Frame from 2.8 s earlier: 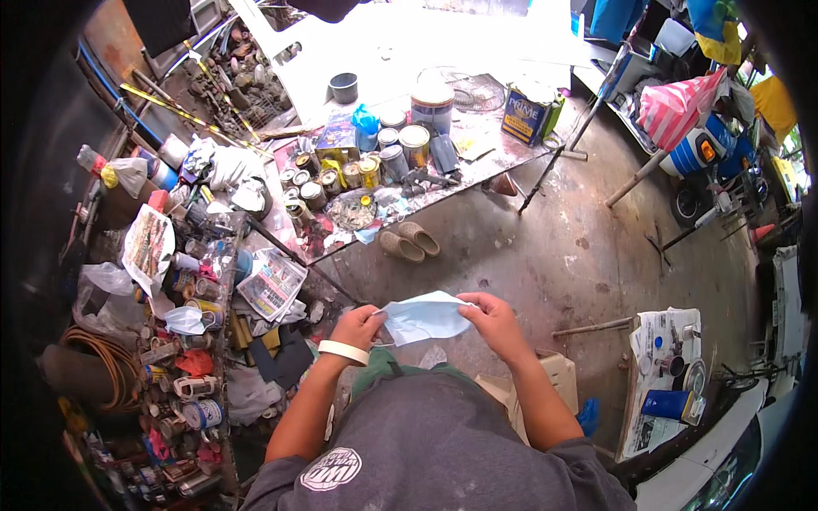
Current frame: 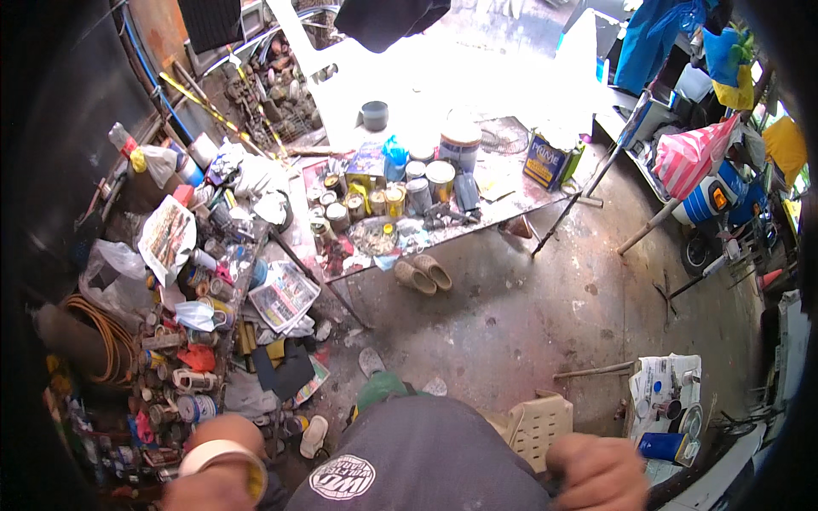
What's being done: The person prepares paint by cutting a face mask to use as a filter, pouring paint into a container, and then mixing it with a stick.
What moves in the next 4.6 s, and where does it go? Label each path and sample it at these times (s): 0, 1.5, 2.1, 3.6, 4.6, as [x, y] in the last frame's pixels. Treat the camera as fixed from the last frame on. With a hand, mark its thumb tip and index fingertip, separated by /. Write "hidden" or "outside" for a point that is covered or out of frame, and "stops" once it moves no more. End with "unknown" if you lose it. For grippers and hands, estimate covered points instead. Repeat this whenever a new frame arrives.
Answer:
right hand: outside [407, 428]/[404, 418] [296, 385]/[294, 376] [230, 350]/[229, 342] [239, 360]/[235, 352]

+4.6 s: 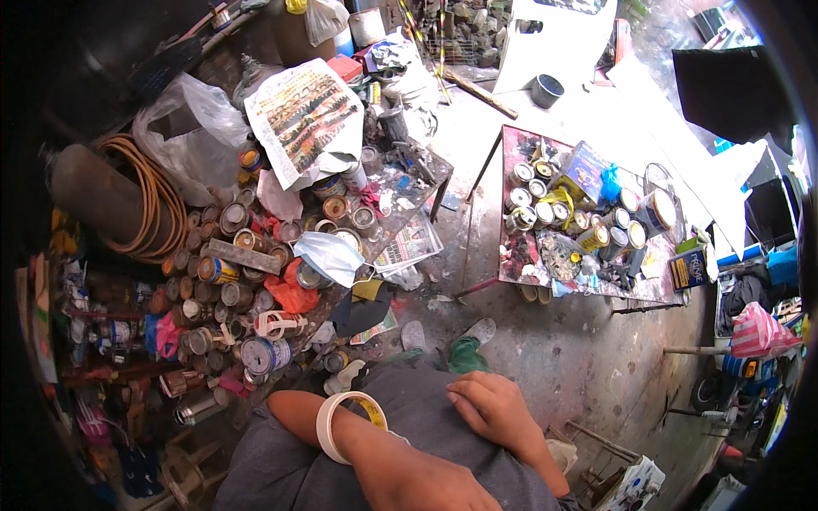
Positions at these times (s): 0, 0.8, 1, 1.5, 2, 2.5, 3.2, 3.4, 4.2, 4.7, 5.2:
blue face mask with white ear loop: [330, 257] [330, 257] [325, 260] [467, 326] [510, 323] [516, 339] [496, 341] [502, 343] [510, 346] [539, 339] [564, 390]
left hand: outside [336, 268]/[303, 269] [310, 262]/[301, 261] [418, 301]/[432, 294] [480, 323]/[486, 320] [475, 342]/[482, 336] [469, 352]/[470, 346] [466, 349]/[468, 343] [472, 350]/[476, 346] [476, 340]/[480, 330] [499, 357]/[502, 350]
right hand: [453, 399]/[453, 390] [476, 387]/[477, 379] [454, 380]/[458, 375] [473, 303]/[466, 299] [512, 344]/[518, 336] [496, 349]/[500, 342] [485, 358]/[490, 351] [488, 359]/[494, 351] [491, 360]/[496, 353] [495, 353]/[496, 345] [516, 369]/[520, 361]

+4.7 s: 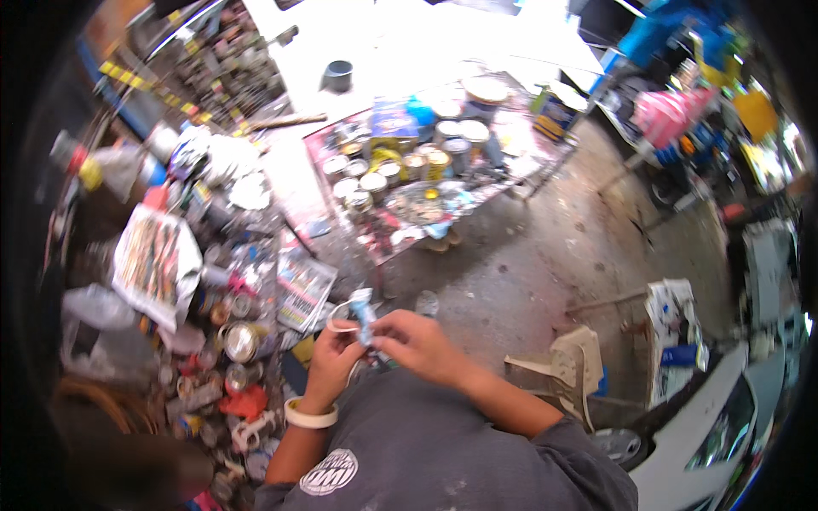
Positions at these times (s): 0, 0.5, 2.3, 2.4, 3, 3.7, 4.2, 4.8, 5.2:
blue face mask with white ear loop: [363, 316] [427, 327] [636, 381] [637, 379] [616, 372] [653, 421] [629, 391] [614, 374] [588, 328]
left hand: [362, 340]/[360, 330] [398, 336]/[396, 329] [584, 388]/[587, 382] [584, 385]/[586, 380] [569, 369]/[571, 361] [601, 422]/[598, 420] [576, 377]/[566, 377] [570, 371]/[568, 360] [558, 337]/[549, 329]
right hand: [379, 340]/[377, 332] [417, 336]/[416, 327] [599, 384]/[595, 373] [599, 382]/[598, 370] [578, 367]/[588, 360] [608, 412]/[598, 408] [595, 375]/[605, 361] [580, 364]/[587, 354] [561, 331]/[562, 321]

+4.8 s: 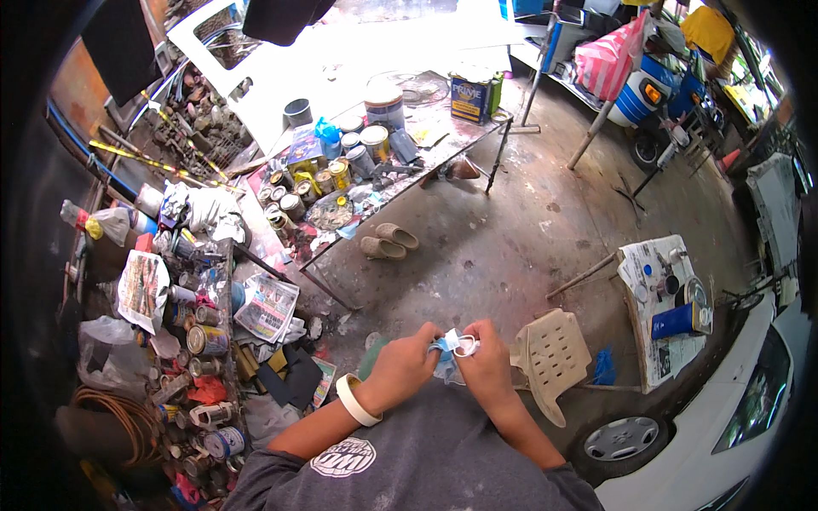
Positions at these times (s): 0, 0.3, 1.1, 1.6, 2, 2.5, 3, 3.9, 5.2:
blue face mask with white ear loop: [450, 347] [409, 287] [287, 167] [233, 148] [240, 159] [174, 213] [113, 326] [174, 248] hidden
thin white mask filter layer: hidden hidden hidden [306, 170] [275, 185] [274, 240] [345, 203] [393, 194] [586, 222]
left hand: [439, 350]/[435, 336] [422, 311]/[411, 303] [301, 188]/[316, 191] [232, 181]/[236, 182] [250, 176]/[256, 174] [212, 244]/[224, 242] [139, 347]/[126, 361] [373, 189]/[373, 193] [576, 221]/[577, 223]
right hand: [457, 342]/[466, 330] [432, 306]/[431, 294] [330, 181]/[331, 195] [336, 161]/[338, 162] [307, 204]/[300, 193] [288, 245]/[295, 241] [338, 214]/[338, 212] [417, 182]/[423, 176] [587, 230]/[589, 230]

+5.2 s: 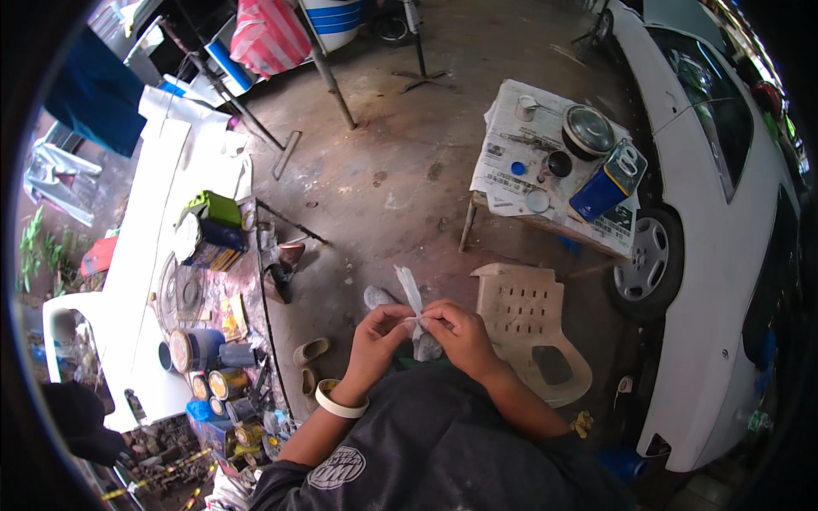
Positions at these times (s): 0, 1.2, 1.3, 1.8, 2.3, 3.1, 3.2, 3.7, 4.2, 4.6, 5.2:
thin white mask filter layer: [414, 304] [399, 164] [404, 157] [392, 148] [378, 143] [379, 156] [381, 159] [383, 159] [382, 163] [344, 162] [358, 108]
left hand: [404, 320]/[408, 314] [346, 120]/[356, 120] [349, 120]/[359, 120] [363, 130]/[372, 136] [375, 141]/[380, 142] [378, 160]/[383, 160] [378, 160]/[383, 161] [383, 164]/[387, 165] [363, 158]/[366, 159] [318, 143]/[323, 147] [345, 84]/[354, 88]
right hand: [425, 320]/[426, 314] [410, 161]/[405, 151] [419, 144]/[410, 142] [425, 134]/[418, 142] [390, 137]/[392, 131] [388, 155]/[387, 146] [389, 157]/[389, 148] [391, 160]/[394, 153] [403, 168]/[401, 164] [473, 249]/[476, 254] [417, 204]/[418, 208]

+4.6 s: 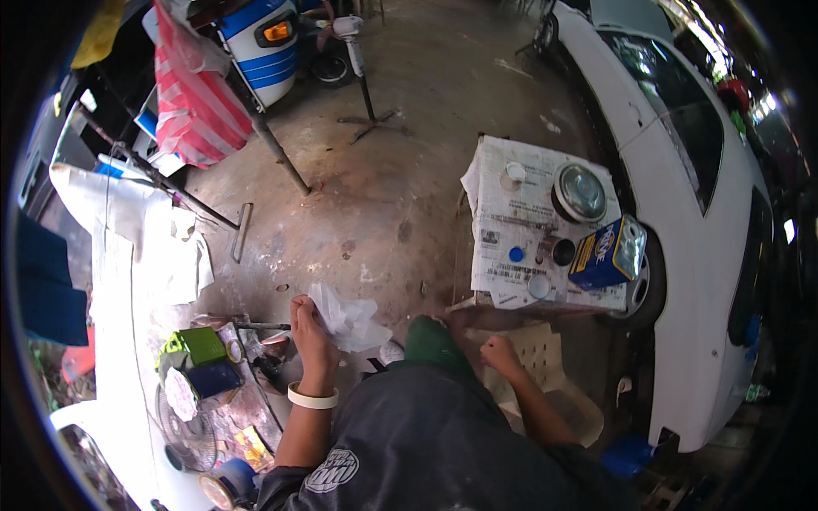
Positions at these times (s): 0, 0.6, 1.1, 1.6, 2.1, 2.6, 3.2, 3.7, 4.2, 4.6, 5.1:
thin white mask filter layer: [348, 319] [343, 239] [442, 198] [508, 231] [510, 268] [578, 247] [543, 259] [553, 260] [566, 252] [549, 254] [559, 260]
white mask fabric scrap: hidden [421, 308] [486, 377] [527, 418] [527, 418] [527, 418] [527, 418] [527, 418] [527, 418] [527, 418] hidden
left hand: [309, 299]/[316, 303] [319, 207]/[330, 209] [431, 166]/[433, 173] [509, 198]/[508, 204] [509, 254]/[519, 255] [568, 236]/[595, 229] [526, 253]/[556, 239] [534, 261]/[566, 246] [549, 228]/[548, 228] [549, 240]/[562, 230] [539, 263]/[565, 251]
right hand: [482, 345]/[486, 349] [423, 322]/[423, 321] [471, 317]/[474, 310] [518, 241]/[514, 240] [521, 284]/[522, 284] [570, 266]/[570, 267] [536, 279]/[539, 281] [550, 270]/[542, 266] [549, 264]/[558, 267] [530, 258]/[542, 259] [543, 262]/[552, 260]

